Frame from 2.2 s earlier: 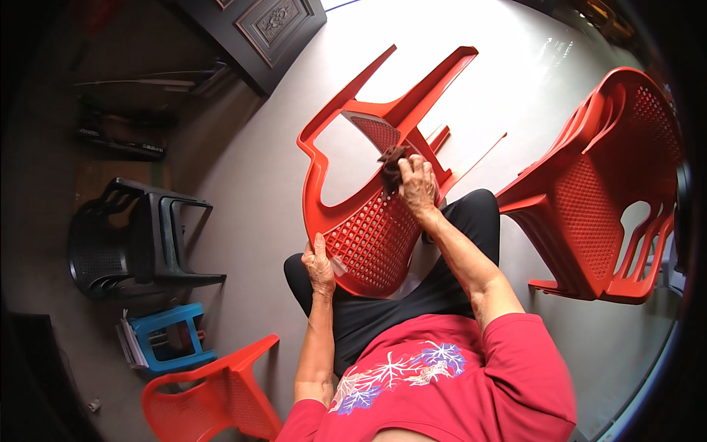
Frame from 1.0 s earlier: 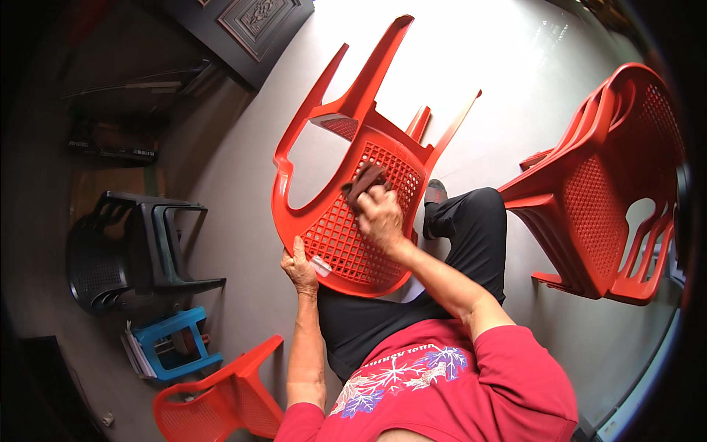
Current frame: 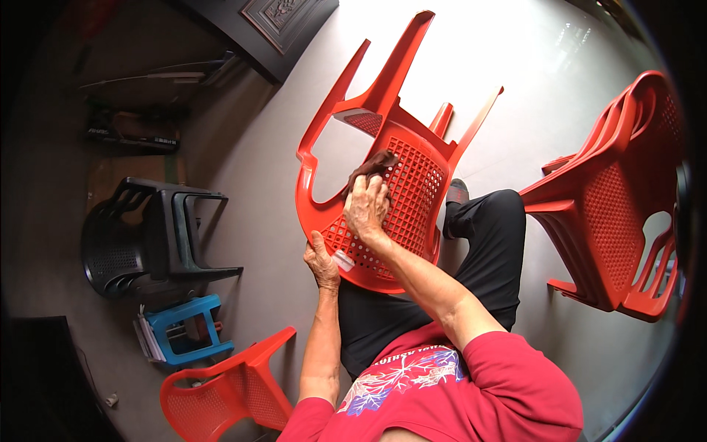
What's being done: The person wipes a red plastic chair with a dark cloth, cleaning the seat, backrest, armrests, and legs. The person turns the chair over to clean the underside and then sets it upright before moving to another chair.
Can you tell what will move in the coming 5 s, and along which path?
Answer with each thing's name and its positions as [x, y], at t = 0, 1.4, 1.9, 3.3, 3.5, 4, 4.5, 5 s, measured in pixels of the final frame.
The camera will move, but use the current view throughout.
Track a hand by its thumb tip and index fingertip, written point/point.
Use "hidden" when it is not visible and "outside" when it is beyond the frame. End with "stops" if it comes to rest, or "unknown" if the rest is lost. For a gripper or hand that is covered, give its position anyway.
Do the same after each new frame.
red plastic armchair: [387, 149] [386, 157] [377, 161] [345, 184] stops
dark brown cloth: [371, 169] [421, 158] [393, 210] [387, 175] [405, 148] [336, 257] [438, 135] [396, 227]
left hand: [314, 233]/[326, 236] [324, 238]/[315, 226] [308, 234]/[309, 221] [297, 281]/[304, 247] [294, 270]/[303, 243] [279, 277]/[286, 249] [281, 287]/[287, 263] [277, 273]/[284, 248]
right hand: [355, 194]/[360, 181] [418, 177]/[420, 160] [408, 223]/[403, 211] [386, 184]/[398, 173] [392, 157]/[399, 152] [352, 287]/[350, 266] [433, 146]/[439, 140] [404, 229]/[401, 226]

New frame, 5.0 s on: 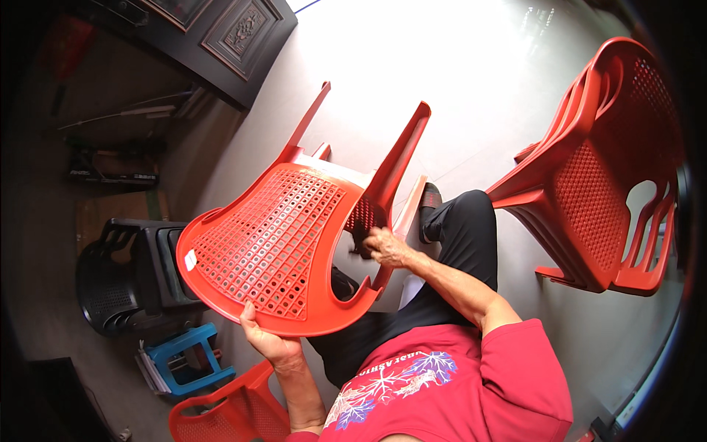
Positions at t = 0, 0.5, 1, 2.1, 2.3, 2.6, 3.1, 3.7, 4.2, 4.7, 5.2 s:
red plastic armchair: [304, 215] [304, 220] [329, 215] [345, 192] [339, 182] [318, 175] [306, 172] [332, 172] [318, 188] [308, 174] [325, 144]
dark brown cloth: [363, 243] [316, 301] [364, 256] [352, 276] [358, 265] [371, 241] [372, 175] [475, 125] [416, 160] [428, 100] [448, 63]
left hand: [247, 305]/[251, 281] [242, 298]/[249, 269] [219, 283]/[237, 247] [210, 188]/[232, 201] [243, 172]/[238, 151] [279, 162]/[292, 168] [257, 148]/[261, 168] [262, 159]/[269, 176] [287, 116]/[298, 140] [275, 243]/[239, 260] [304, 244]/[295, 247]
right hand: [372, 244]/[368, 241] [343, 316]/[332, 298] [374, 284]/[378, 274] [349, 304]/[353, 286] [358, 289]/[365, 275] [365, 269]/[374, 241] [374, 199]/[386, 177] [463, 127]/[464, 133] [411, 189]/[418, 159] [425, 131]/[431, 93] [435, 71]/[443, 51]

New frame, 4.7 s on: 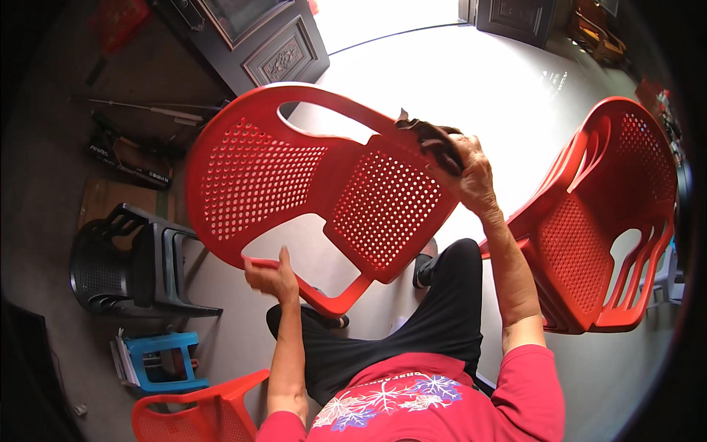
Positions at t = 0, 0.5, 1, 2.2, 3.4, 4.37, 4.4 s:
red plastic armchair: [331, 188] [347, 171] [351, 185] [338, 179] [335, 181] [338, 186] [337, 187]
dark brown cloth: [433, 141] [455, 120] [443, 137] [376, 173] [377, 173] [310, 243] [305, 239]
left hand: [286, 248]/[249, 256] [310, 257]/[301, 259] [309, 258]/[299, 261] [339, 258]/[335, 264] [340, 258]/[336, 263] [293, 251]/[283, 251] [292, 251]/[283, 250]
right hand: [428, 165]/[436, 136] [444, 126]/[453, 110] [436, 148]/[453, 133] [382, 181]/[382, 171] [383, 182]/[384, 170] [322, 256]/[312, 256] [316, 251]/[306, 251]

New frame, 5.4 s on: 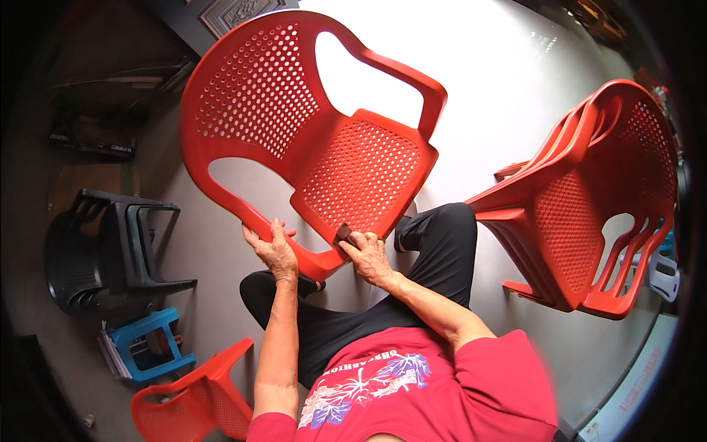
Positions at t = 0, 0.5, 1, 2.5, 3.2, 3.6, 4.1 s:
red plastic armchair: [317, 149] [317, 143] [314, 146] [339, 145] [643, 305] [657, 237] [653, 238]
dark brown cloth: [345, 235] [403, 163] [361, 184] [423, 92] hidden [630, 383] [622, 381]
left hand: [272, 220]/[244, 218] [281, 226]/[247, 221] [280, 224]/[248, 219] [283, 257]/[284, 258] [263, 288]/[277, 176] [662, 320]/[674, 240] [667, 301]/[673, 241]
right hand: [355, 254]/[343, 240] [413, 160]/[416, 147] [358, 197]/[351, 185] [411, 92]/[425, 82] unknown

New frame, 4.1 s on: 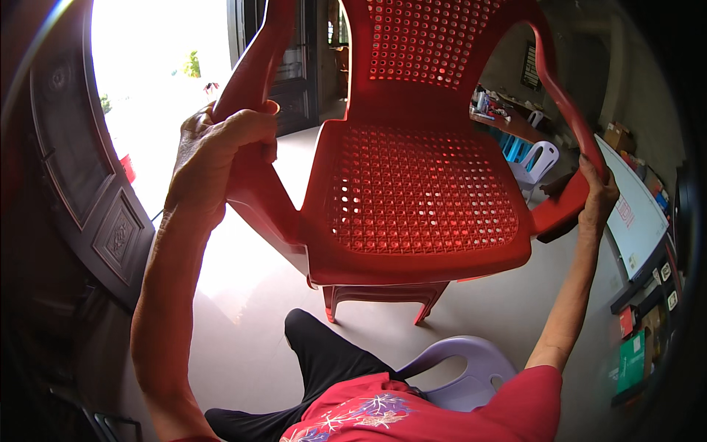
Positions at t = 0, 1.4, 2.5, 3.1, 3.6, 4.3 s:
red plastic armchair: [407, 138] [405, 187] [402, 198] stops
dark brown cloth: [558, 210] [510, 228] [519, 190] [546, 139] [574, 123] [411, 237]
left hand: [272, 122]/[269, 111] [325, 176]/[320, 170] [321, 185]/[311, 182] [323, 179]/[316, 182] [336, 180]/[328, 179] [327, 181]/[319, 182]
right hand: [586, 158]/[592, 148] [516, 190]/[523, 200] [513, 188]/[517, 174] [573, 103]/[575, 90] [597, 102]/[591, 89] [396, 247]/[402, 226]

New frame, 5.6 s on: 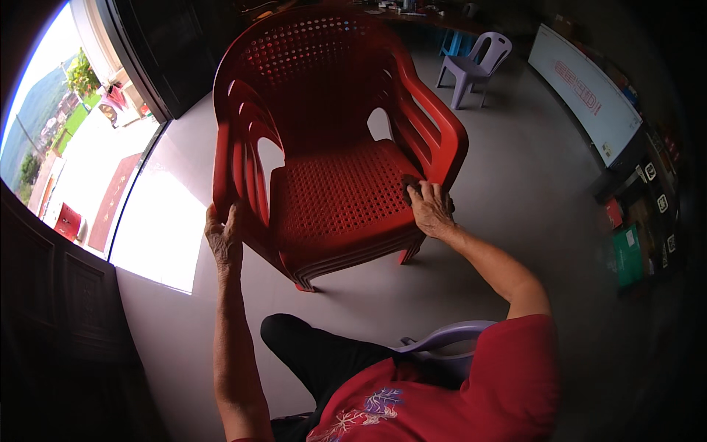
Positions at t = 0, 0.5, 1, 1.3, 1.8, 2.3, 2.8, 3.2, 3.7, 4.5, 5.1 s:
dark brown cloth: [414, 188] [290, 264] [329, 249] [209, 242] [233, 137] [231, 163] [213, 281] [193, 292] [208, 308] [212, 319] [198, 371]
red plastic armchair: hidden hidden hidden hidden hidden hidden hidden hidden outside outside [165, 424]
left hand: [236, 203]/[227, 197] [270, 303]/[268, 302] [287, 325]/[286, 323] [293, 328]/[293, 326] [287, 329]/[285, 324] [265, 348]/[265, 349] outside outside outside [166, 361]/[160, 368] outside
right hand: [416, 205]/[410, 184] [305, 273]/[284, 268] [332, 241]/[326, 237] [218, 228]/[207, 222] [230, 129]/[227, 126] [207, 180]/[205, 173] [175, 279]/[179, 274] [174, 287]/[181, 283] [192, 300]/[200, 302] [200, 302]/[203, 307] [189, 358]/[187, 359]

